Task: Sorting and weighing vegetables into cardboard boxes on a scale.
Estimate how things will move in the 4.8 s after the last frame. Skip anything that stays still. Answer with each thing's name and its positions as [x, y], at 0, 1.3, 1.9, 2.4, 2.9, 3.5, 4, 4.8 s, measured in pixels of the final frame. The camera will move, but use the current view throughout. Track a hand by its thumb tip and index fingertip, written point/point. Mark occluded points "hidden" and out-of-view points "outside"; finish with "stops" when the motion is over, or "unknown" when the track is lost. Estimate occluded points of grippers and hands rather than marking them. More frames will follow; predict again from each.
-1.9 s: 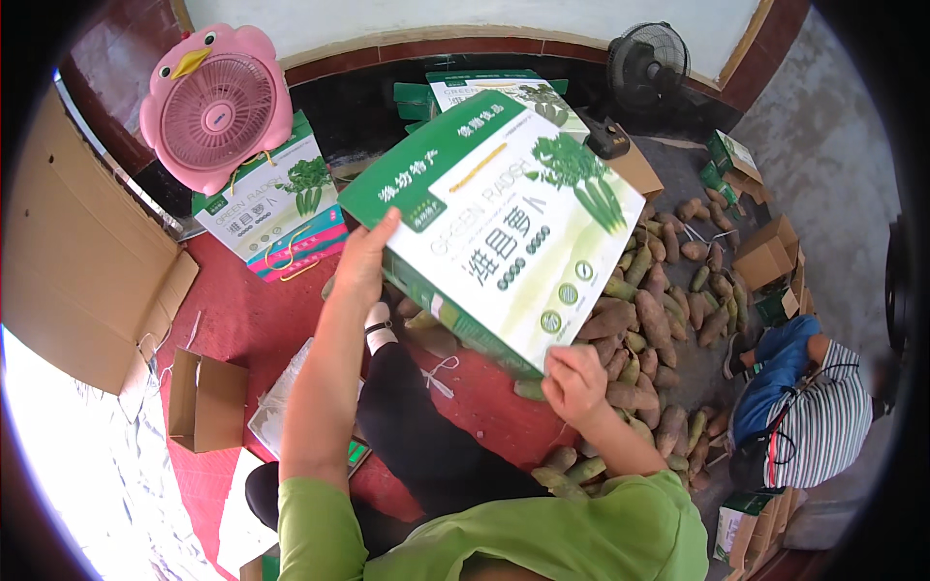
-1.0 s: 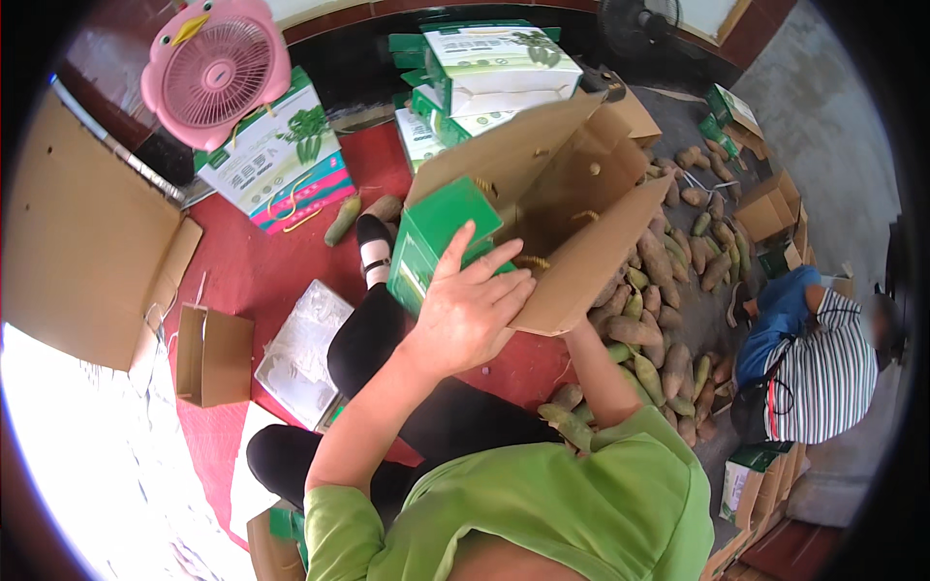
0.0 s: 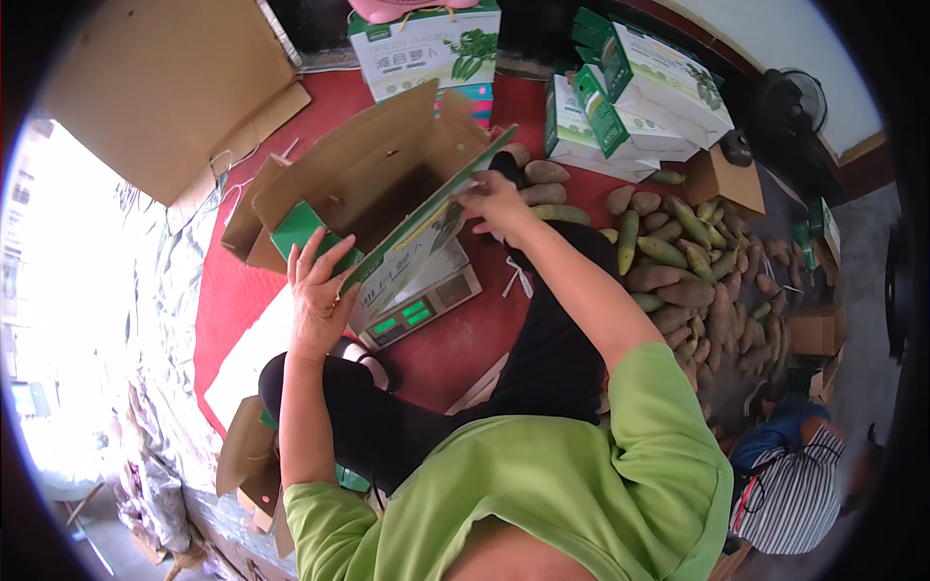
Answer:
green and white cardboard gift box: [375, 200] [377, 227] [393, 216] [385, 224] [374, 226] [362, 232] stops
thick dark green radish: [620, 324] [620, 324] [620, 324] [620, 324] [620, 324] [620, 324] [614, 304] [606, 301]
left hand: [353, 288]/[359, 265] [309, 299]/[276, 277] [332, 291]/[311, 253] [307, 313]/[308, 298] [306, 302]/[304, 289] [296, 306]/[292, 296] [297, 312]/[299, 299] [305, 311]/[309, 300]
right hand: [459, 198]/[472, 179] [473, 210]/[471, 203] [470, 219]/[471, 214] [461, 226]/[461, 222] [601, 233]/[604, 224] [573, 367]/[577, 360] [600, 334]/[609, 315] [586, 338]/[599, 316]

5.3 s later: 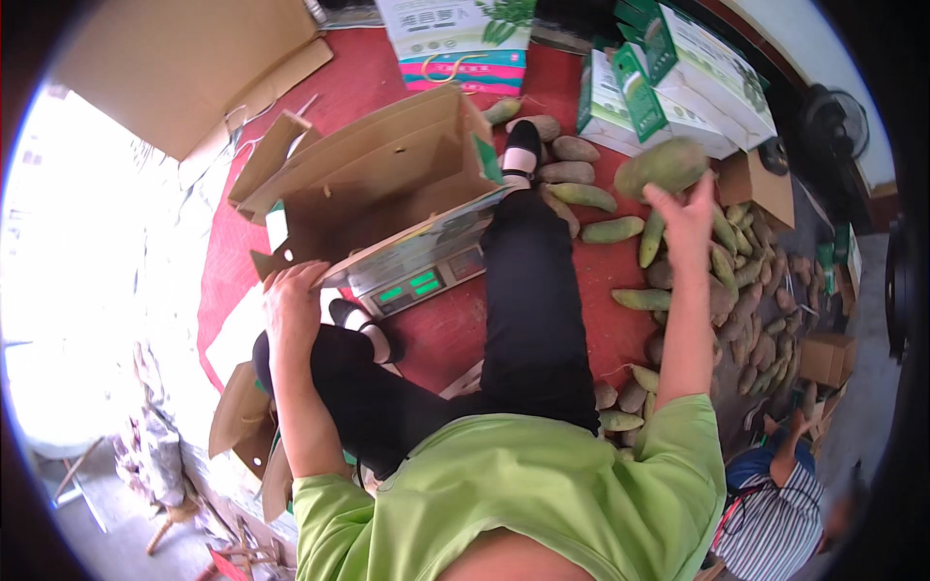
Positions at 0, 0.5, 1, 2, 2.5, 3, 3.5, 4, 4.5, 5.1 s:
green and white cardboard gift box: [385, 200] [380, 204] [384, 178] [388, 189] [380, 189] [386, 191] [384, 197] [384, 197] [381, 201] [395, 185]
thick dark green radish: [661, 167] [344, 153] hidden hidden hidden hidden hidden hidden hidden hidden
pale green tapered radish: [656, 380] [656, 380] [656, 380] [656, 380] [656, 380] [652, 347] [645, 303] [472, 99] hidden hidden
left hand: [316, 281]/[325, 265] [335, 273]/[332, 249] [322, 266]/[327, 243] [315, 255]/[313, 247] [305, 259]/[305, 249] [314, 266]/[320, 252] [327, 274]/[337, 255] [326, 274]/[340, 253] [322, 265]/[331, 250] [314, 252]/[314, 242]
right hand: [650, 188]/[676, 155] [377, 180]/[355, 127] [367, 232]/[356, 225] [621, 332]/[625, 326] [609, 381]/[621, 360] [635, 360]/[637, 359] [693, 291]/[690, 293] [575, 8]/[552, 4] [347, 200]/[342, 190] [618, 350]/[618, 352]

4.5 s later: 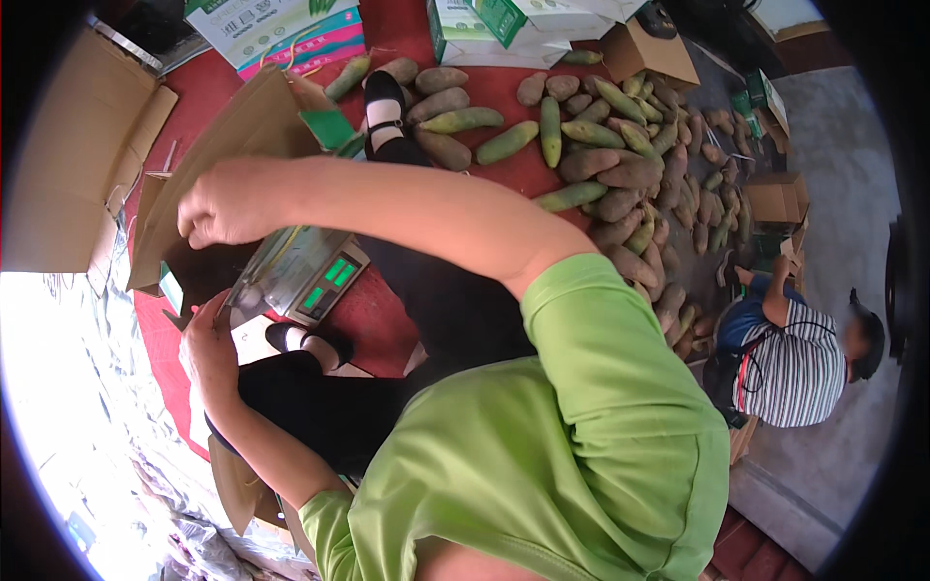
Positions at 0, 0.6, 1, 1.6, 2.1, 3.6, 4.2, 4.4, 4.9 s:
green and white cardboard gift box: [247, 218] [260, 194] [245, 208] [252, 206] [244, 219] [248, 211] [250, 198] [248, 205] [241, 201]
short green radish: [588, 323] [588, 323] [573, 314] [551, 300] [525, 213] hidden hidden hidden hidden
brown sweet potato: [563, 305] [563, 305] [563, 305] [563, 305] [563, 305] [563, 305] [460, 251] [458, 252] [492, 203]
left hand: [220, 311]/[223, 290] [211, 300]/[209, 290] [204, 310]/[200, 301] [219, 317]/[221, 297] [229, 320]/[229, 297] [217, 316]/[218, 295] [215, 321]/[216, 299] [218, 329]/[218, 300] [228, 326]/[230, 295]
right hand: [202, 239]/[197, 230] [559, 255]/[559, 257] [543, 323]/[543, 310] [548, 311]/[548, 292] [551, 208]/[554, 173] [497, 218]/[501, 211] [455, 251]/[474, 226] [449, 256]/[468, 229] [482, 215]/[497, 188]

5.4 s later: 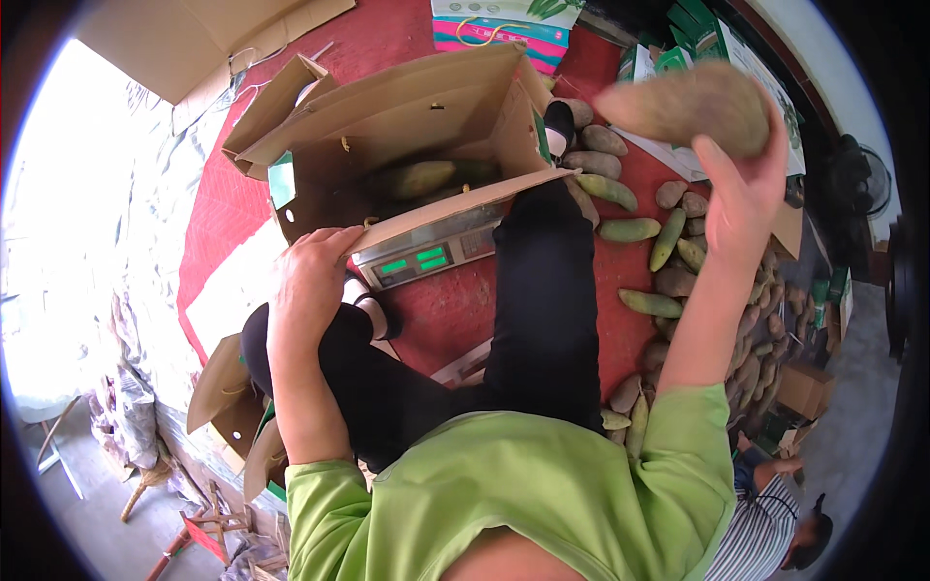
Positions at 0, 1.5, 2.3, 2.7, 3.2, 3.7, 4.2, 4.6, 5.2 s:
brown sweet potato: [686, 109] [351, 194] [351, 194] [351, 194] [351, 194] [351, 194] [351, 194] hidden hidden
long slender green radish: [606, 190] [606, 190] [616, 199] [624, 217] [621, 208] [644, 223] [536, 101] [429, 193] hidden
left hand: [341, 254]/[356, 229] [323, 240]/[332, 223] [319, 246]/[329, 229] unknown
right hand: [692, 138]/[737, 83] [589, 287]/[589, 285] [576, 210]/[578, 200] [615, 264]/[623, 257] [619, 233]/[636, 232] [665, 249]/[656, 249] [638, 130]/[612, 99] [575, 70]/[552, 54] [598, 316]/[596, 313]

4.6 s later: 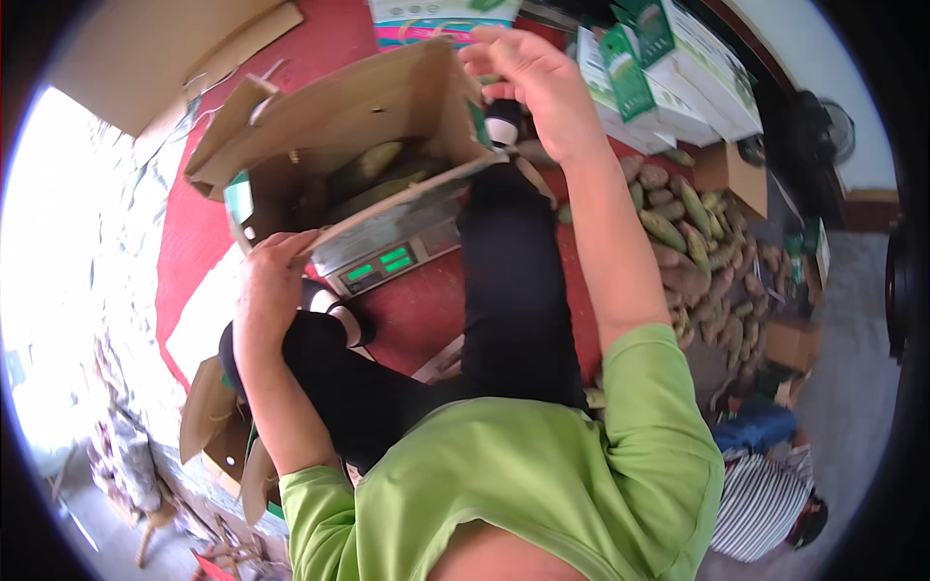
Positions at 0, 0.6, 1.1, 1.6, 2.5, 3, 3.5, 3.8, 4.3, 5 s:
green and white cardboard gift box: [363, 157] [354, 156] [354, 174] stops
left hand: [304, 256]/[314, 233] [288, 243]/[294, 217] [561, 331]/[572, 327] [624, 354]/[641, 336] [653, 308]/[639, 356] [646, 305]/[645, 337] [641, 314]/[654, 345] [636, 335]/[639, 352] [656, 268]/[658, 282] [269, 212]/[260, 177]
right hand: [504, 55]/[483, 43] [570, 297]/[568, 295] [704, 185]/[707, 181] [754, 148]/[760, 150] [840, 457]/[829, 471] [860, 435]/[846, 452] [865, 413]/[856, 423] [856, 353]/[849, 362] [689, 166]/[690, 158] [613, 276]/[611, 262]

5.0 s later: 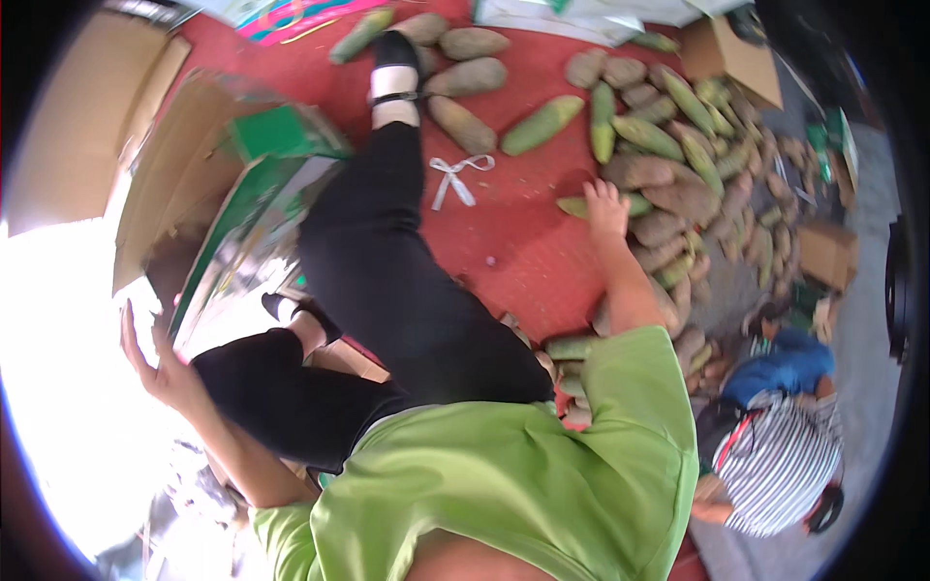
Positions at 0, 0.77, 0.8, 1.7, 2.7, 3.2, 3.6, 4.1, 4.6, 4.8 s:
green radish with pale tip: [599, 206] [586, 174] [589, 169] [165, 176] hidden hidden hidden [268, 188] stops
left hand: [147, 327]/[129, 304] [212, 320]/[208, 303] [213, 318]/[210, 300] [209, 318]/[209, 293] [196, 301]/[192, 283] [192, 297]/[186, 281] [195, 308]/[192, 294] [205, 310]/[203, 299] [212, 326]/[208, 306] [213, 337]/[205, 313]
right hand: [595, 202]/[591, 185] [585, 197]/[593, 171] [581, 193]/[593, 166] [176, 221]/[124, 187] [536, 307]/[541, 305] [620, 318]/[620, 311] [647, 296]/[659, 270] [628, 288]/[640, 264] [526, 249]/[536, 218] [517, 241]/[517, 220]

